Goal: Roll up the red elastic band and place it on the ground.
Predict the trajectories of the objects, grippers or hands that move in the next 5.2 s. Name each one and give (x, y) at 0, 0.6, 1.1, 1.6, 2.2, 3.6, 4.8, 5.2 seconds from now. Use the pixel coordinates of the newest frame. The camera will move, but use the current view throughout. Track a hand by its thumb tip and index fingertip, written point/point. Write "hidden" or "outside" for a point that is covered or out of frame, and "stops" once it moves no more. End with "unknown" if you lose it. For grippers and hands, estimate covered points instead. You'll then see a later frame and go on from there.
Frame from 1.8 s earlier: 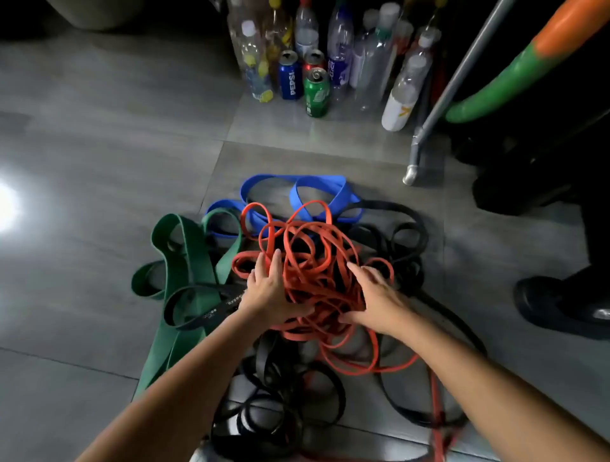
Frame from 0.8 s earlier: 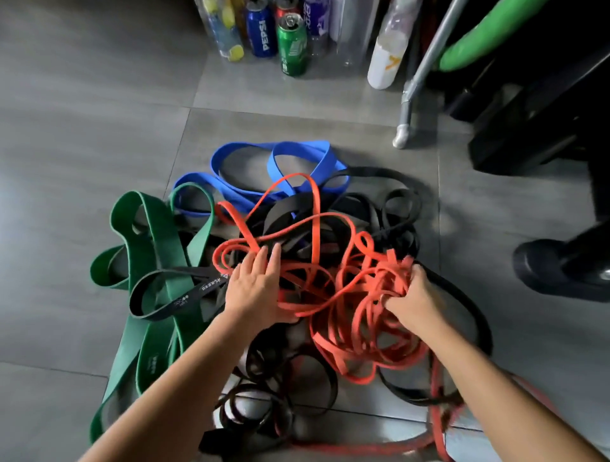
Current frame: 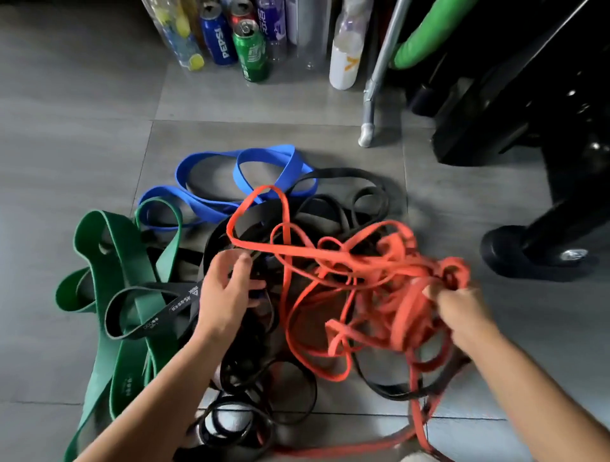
bunch of red elastic bands: (396, 295) hidden hidden hidden outside (537, 346) (538, 353) (531, 343)
bunch of black elastic bands: (257, 295) (257, 295) (257, 295) (257, 295) (257, 295) (257, 295) (260, 286) (257, 282)
left hand: (247, 254)/(252, 254) outside/(492, 271) outside unknown

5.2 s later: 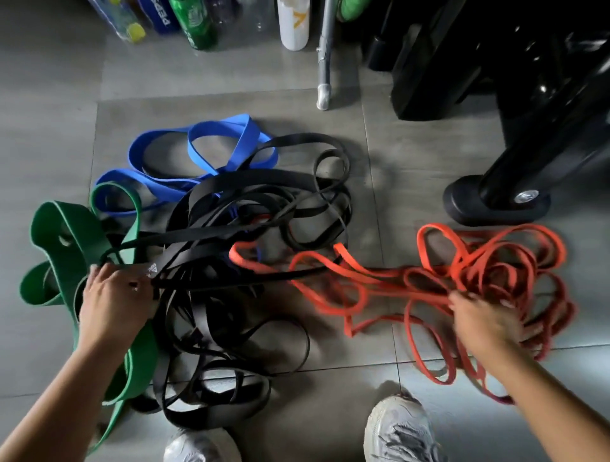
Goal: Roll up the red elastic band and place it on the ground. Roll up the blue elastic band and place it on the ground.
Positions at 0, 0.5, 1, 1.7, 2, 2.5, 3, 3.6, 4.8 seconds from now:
bunch of red elastic bands: (486, 284) (486, 292) (496, 283) (491, 289) (468, 302) (483, 292) (482, 294) (468, 279) (468, 279)
bunch of black elastic bands: (224, 257) (218, 250) (229, 243) (227, 241) (209, 258) (226, 251) (224, 252) (226, 247) (219, 282)
left hand: (139, 281)/(143, 272) (290, 305)/(293, 276) (256, 276)/(248, 279) (218, 281)/(216, 271) (66, 255)/(86, 251) (213, 281)/(206, 287) (220, 288)/(217, 289) (241, 289)/(237, 283) (162, 286)/(169, 283)
right hand: (464, 312)/(456, 309) (335, 350)/(323, 306) (417, 318)/(411, 301) (383, 257)/(384, 255) (481, 261)/(480, 268) (305, 307)/(326, 278) (349, 301)/(346, 307) (371, 298)/(361, 258) (217, 255)/(211, 254)

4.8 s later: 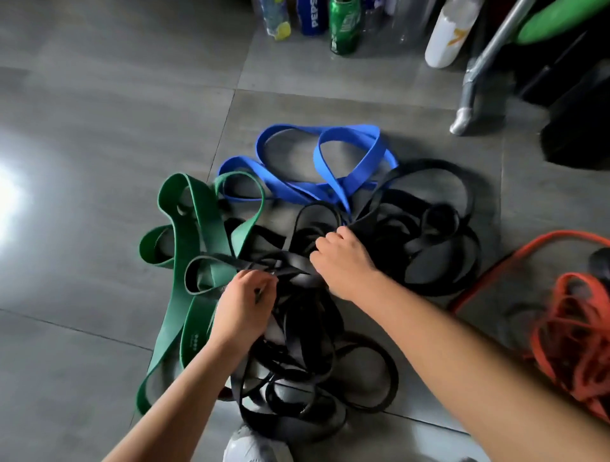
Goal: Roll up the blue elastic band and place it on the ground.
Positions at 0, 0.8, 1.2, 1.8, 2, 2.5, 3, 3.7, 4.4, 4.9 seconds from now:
bunch of black elastic bands: (319, 291) (471, 405) hidden hidden hidden (537, 264) (507, 267) (391, 271) (419, 267) (419, 267)
blue elastic band: (315, 167) (315, 167) (315, 167) (315, 167) (315, 167) (328, 198) (299, 196) (299, 197) (316, 216) (325, 217)

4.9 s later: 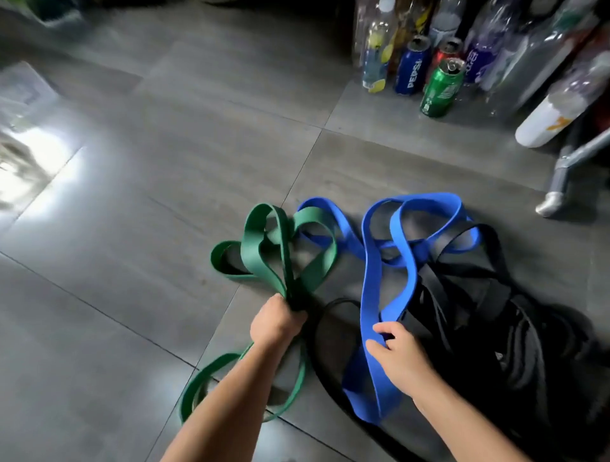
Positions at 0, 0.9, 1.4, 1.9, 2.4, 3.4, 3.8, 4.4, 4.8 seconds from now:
bunch of black elastic bands: (491, 348) (491, 348) (491, 348) (491, 348) (491, 348) (491, 359) (483, 362) (486, 359) (583, 387)
blue elastic band: (386, 267) (382, 261) (318, 207) (231, 220) (202, 289) (285, 287) stops
green elastic band: (272, 291) (198, 265) stops
left hand: (300, 311)/(284, 306) (355, 277)/(332, 269) (250, 199)/(263, 170) (130, 145)/(104, 103) (173, 195)/(180, 184) (369, 345)/(351, 347) (349, 381)/(345, 397) (469, 364)/(439, 352) (576, 413)/(558, 381)
right hand: (368, 343)/(370, 327) (360, 304)/(369, 287) (367, 271)/(426, 220) (301, 272)/(305, 273) (203, 301)/(198, 313) (537, 357)/(580, 332) (517, 378)/(588, 350) (526, 379)/(575, 360) outside

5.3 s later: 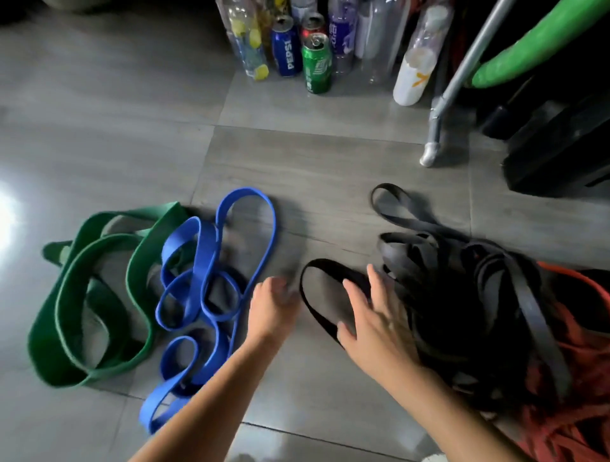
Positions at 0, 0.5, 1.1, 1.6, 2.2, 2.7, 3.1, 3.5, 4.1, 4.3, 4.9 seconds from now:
blue elastic band: (202, 286) (204, 278) (158, 319) hidden hidden hidden hidden hidden hidden hidden hidden
left hand: (294, 294)/(292, 298) (255, 298)/(253, 295) (230, 352)/(209, 346) unknown
right hand: (343, 341)/(350, 294) (310, 335)/(312, 291) (303, 387)/(309, 316) unknown

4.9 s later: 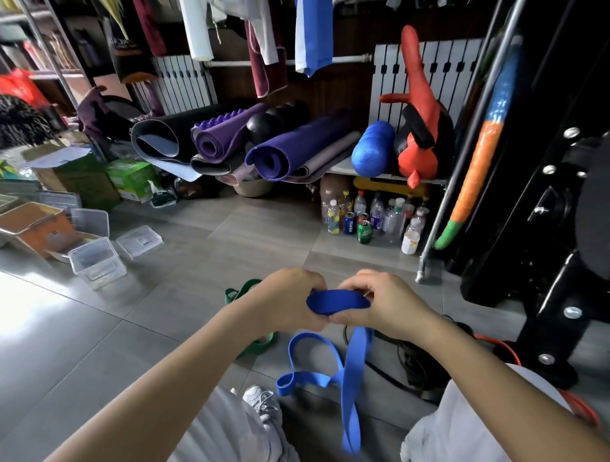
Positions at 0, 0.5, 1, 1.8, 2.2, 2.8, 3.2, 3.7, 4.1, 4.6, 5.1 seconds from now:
blue elastic band: (348, 338) (331, 321) (351, 347) (342, 323) (335, 334) (332, 313) (338, 331) (323, 284) (334, 271) (332, 256) (336, 281)
left hand: (327, 315)/(325, 299) (322, 298)/(329, 279) (346, 327)/(343, 296) (336, 302)/(345, 283) (333, 316)/(335, 292) (322, 289)/(332, 273) (329, 314)/(333, 287) (318, 268)/(324, 243) (321, 262)/(314, 223) (323, 246)/(330, 221) (332, 289)/(332, 249)
right hand: (329, 320)/(332, 301) (332, 309)/(326, 282) (338, 327)/(334, 311) (342, 314)/(338, 289) (326, 322)/(322, 299) (333, 308)/(332, 282) (332, 319)/(329, 300) (326, 296)/(326, 258) (328, 271)/(322, 249) (332, 272)/(332, 237) (325, 287)/(325, 269)

